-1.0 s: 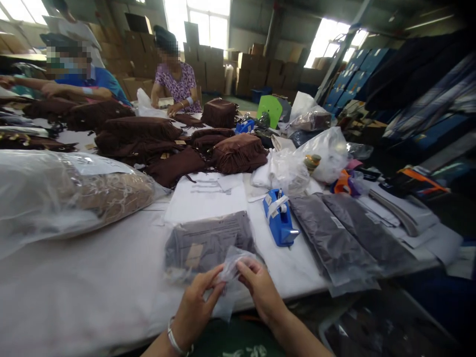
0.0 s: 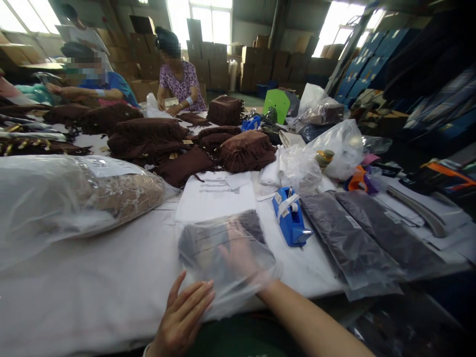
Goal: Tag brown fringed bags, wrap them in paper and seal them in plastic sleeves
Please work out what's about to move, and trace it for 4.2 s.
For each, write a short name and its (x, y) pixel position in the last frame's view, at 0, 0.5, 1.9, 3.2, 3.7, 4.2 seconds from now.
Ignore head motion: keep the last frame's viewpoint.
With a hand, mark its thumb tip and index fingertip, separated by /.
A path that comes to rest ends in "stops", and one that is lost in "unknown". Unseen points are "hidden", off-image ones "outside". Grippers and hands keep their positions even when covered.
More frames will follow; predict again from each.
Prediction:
brown fringed bag in frosted sleeve: (225, 256) (222, 251) (211, 265) (210, 259) hidden hidden
left hand: (200, 310)/(214, 296) (174, 316)/(198, 303) (155, 284)/(160, 277) (215, 266)/(209, 268) unknown
right hand: (220, 261)/(226, 237) (253, 294)/(239, 282) (263, 262)/(265, 274) (265, 253)/(264, 253) (316, 226)/(306, 229) (317, 232)/(320, 222)

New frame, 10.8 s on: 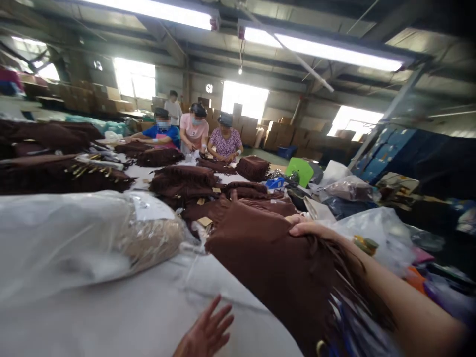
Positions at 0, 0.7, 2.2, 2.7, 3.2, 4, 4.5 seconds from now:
brown fringed bag with tag: (279, 263) outside (232, 349) (225, 286) outside outside outside
left hand: (199, 321)/(219, 297) outside unknown
right hand: (289, 231)/(282, 235) outside/(214, 348) outside unknown

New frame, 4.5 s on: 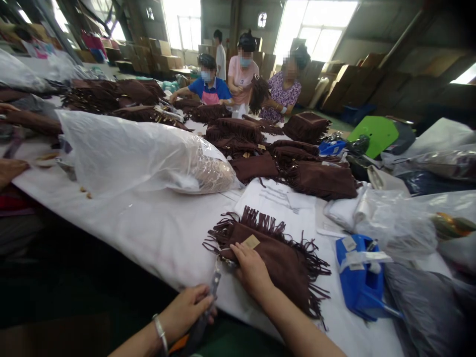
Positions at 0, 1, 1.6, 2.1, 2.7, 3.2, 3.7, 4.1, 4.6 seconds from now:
brown fringed bag with tag: (271, 265) (273, 265) (272, 267) (259, 262) (265, 265) (262, 265) (262, 266) (261, 264) (264, 267)
left hand: (219, 297)/(216, 304) (218, 257)/(235, 255) (247, 252)/(246, 238) (276, 287)/(301, 284) (284, 299)/(307, 298) (284, 308)/(298, 303) (283, 309)/(296, 301) (285, 310)/(296, 301) (236, 239)/(239, 236)
right hand: (244, 270)/(232, 246) (251, 275)/(235, 249) (237, 305)/(232, 273) (318, 332)/(298, 313) (331, 276)/(316, 263) (319, 291)/(305, 271) (345, 348)/(342, 340) (343, 346)/(333, 329) (349, 309)/(331, 308)

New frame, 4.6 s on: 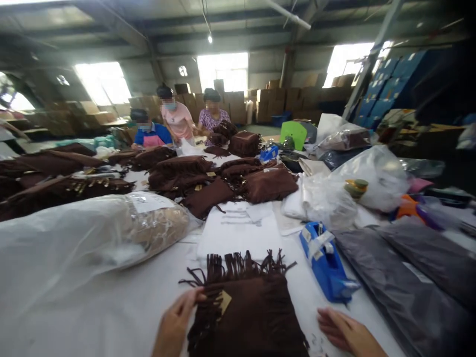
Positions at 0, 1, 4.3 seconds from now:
brown fringed bag with tag: (244, 315) (241, 291) hidden
left hand: (194, 305)/(201, 296) (193, 272)/(202, 289) (245, 232)/(246, 235)
right hand: (326, 317)/(318, 323) (267, 273)/(257, 273) (253, 244)/(247, 228)

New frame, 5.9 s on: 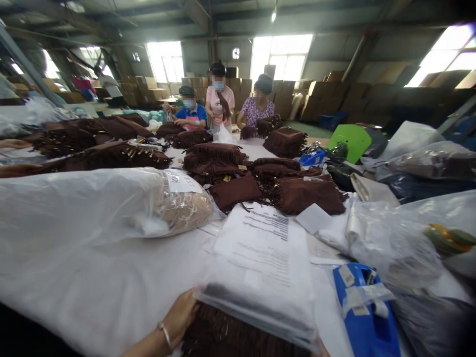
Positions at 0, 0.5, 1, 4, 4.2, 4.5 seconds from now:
brown fringed bag with tag: (249, 332) hidden hidden (245, 299) stops
frosted plastic sleeve with printed text: (260, 268) hidden hidden (244, 306) stops

